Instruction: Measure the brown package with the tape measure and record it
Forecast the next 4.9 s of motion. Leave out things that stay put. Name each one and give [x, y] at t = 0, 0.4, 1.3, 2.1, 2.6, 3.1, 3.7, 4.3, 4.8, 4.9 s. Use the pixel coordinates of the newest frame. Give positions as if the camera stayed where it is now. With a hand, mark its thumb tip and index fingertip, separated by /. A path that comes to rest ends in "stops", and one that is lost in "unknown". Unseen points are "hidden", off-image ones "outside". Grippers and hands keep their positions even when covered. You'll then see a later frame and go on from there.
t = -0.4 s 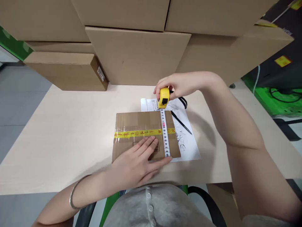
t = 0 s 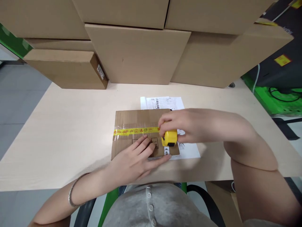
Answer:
small brown cardboard package with yellow tape: [144, 133] [144, 133] [159, 134] [153, 135] [153, 127] [153, 127] [154, 132] [145, 133] [147, 131] [146, 131]
yellow tape measure: [169, 137] [176, 143] [221, 135] [121, 120] [180, 116] [209, 116] [154, 119] [138, 109] [144, 142] [144, 138]
left hand: [152, 162]/[170, 155] [141, 162]/[153, 154] [122, 143]/[124, 107] [99, 109]/[122, 113] [118, 120]/[122, 115] [118, 120]/[122, 114] [118, 120]/[120, 106] [121, 129]/[120, 113] [126, 120]/[128, 116] unknown
right hand: [177, 136]/[167, 142] [182, 146]/[170, 140] [226, 132]/[207, 127] [119, 124]/[109, 118] [175, 125]/[169, 110] [200, 125]/[200, 109] [154, 130]/[144, 113] [132, 123]/[122, 95] [138, 150]/[136, 133] [138, 144]/[137, 128]

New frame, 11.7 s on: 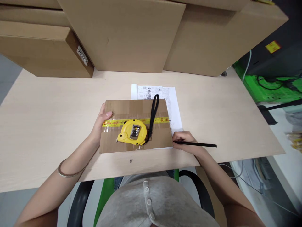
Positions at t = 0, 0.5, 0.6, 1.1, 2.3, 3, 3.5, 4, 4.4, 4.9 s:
small brown cardboard package with yellow tape: [136, 125] [136, 125] [137, 125] [136, 125] [134, 131] [134, 126] stops
yellow tape measure: [133, 132] [133, 132] [133, 132] [133, 132] [109, 121] [190, 115] [185, 115] [130, 116] [119, 120] [167, 146]
black pen: [195, 144] [197, 144] [194, 129] [172, 117] hidden hidden hidden hidden hidden hidden
left hand: [112, 111]/[114, 107] [113, 111]/[114, 107] [112, 111]/[113, 107] [111, 109]/[109, 96] [95, 115]/[112, 108] [106, 121]/[114, 111] [106, 121]/[113, 110] [104, 119]/[114, 110] [87, 115]/[113, 109] [141, 158]/[146, 144]
right hand: [171, 143]/[177, 145] [170, 141]/[178, 144] [173, 135]/[184, 142] [172, 123]/[180, 131] [105, 130]/[94, 117] [183, 123]/[179, 109] [180, 124]/[176, 111] [125, 126]/[120, 110] [119, 128]/[107, 119] [174, 147]/[159, 149]

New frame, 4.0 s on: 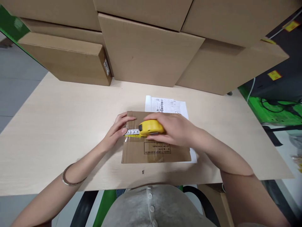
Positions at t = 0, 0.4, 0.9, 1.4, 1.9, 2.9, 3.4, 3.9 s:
yellow tape measure: [152, 127] [146, 132] [189, 161] [182, 146] [176, 100] [179, 151] [201, 119] [218, 130]
left hand: [124, 128]/[133, 119] [112, 123]/[133, 118] [164, 171]/[169, 157] [166, 175]/[182, 162] [166, 175]/[184, 160] [163, 176]/[183, 172] [120, 120]/[131, 119] [133, 124]/[127, 97]
right hand: [148, 137]/[144, 121] [147, 139]/[138, 130] [196, 163]/[184, 164] [186, 147]/[176, 147] [180, 103]/[169, 99] [184, 152]/[173, 148] [203, 121]/[198, 120] [226, 133]/[214, 133]

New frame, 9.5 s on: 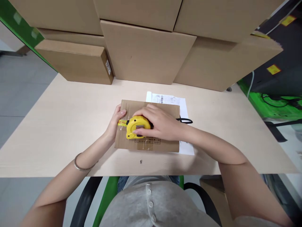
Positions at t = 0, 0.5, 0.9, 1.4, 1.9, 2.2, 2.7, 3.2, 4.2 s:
black pen: hidden [183, 126] [182, 126] [206, 130] [205, 149] stops
right hand: [134, 134]/[134, 122] [179, 100]/[185, 106] [181, 130]/[190, 136] [184, 135]/[189, 136] [178, 145]/[185, 147] [179, 147]/[185, 149] [179, 147]/[185, 149] [179, 147]/[187, 149] [181, 148]/[188, 149]

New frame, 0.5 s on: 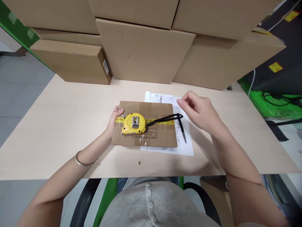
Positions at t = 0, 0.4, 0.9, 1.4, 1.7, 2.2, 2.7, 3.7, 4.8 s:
black pen: [182, 127] [181, 127] [205, 131] [204, 149] [203, 149] [204, 150] [204, 150] [205, 150] [207, 149]
right hand: [177, 100]/[184, 106] [180, 130]/[189, 137] [183, 135]/[188, 136] [177, 146]/[184, 148] [178, 147]/[184, 149] [178, 148]/[184, 149] [178, 148]/[186, 149] [180, 149]/[187, 149] [181, 148]/[189, 149]

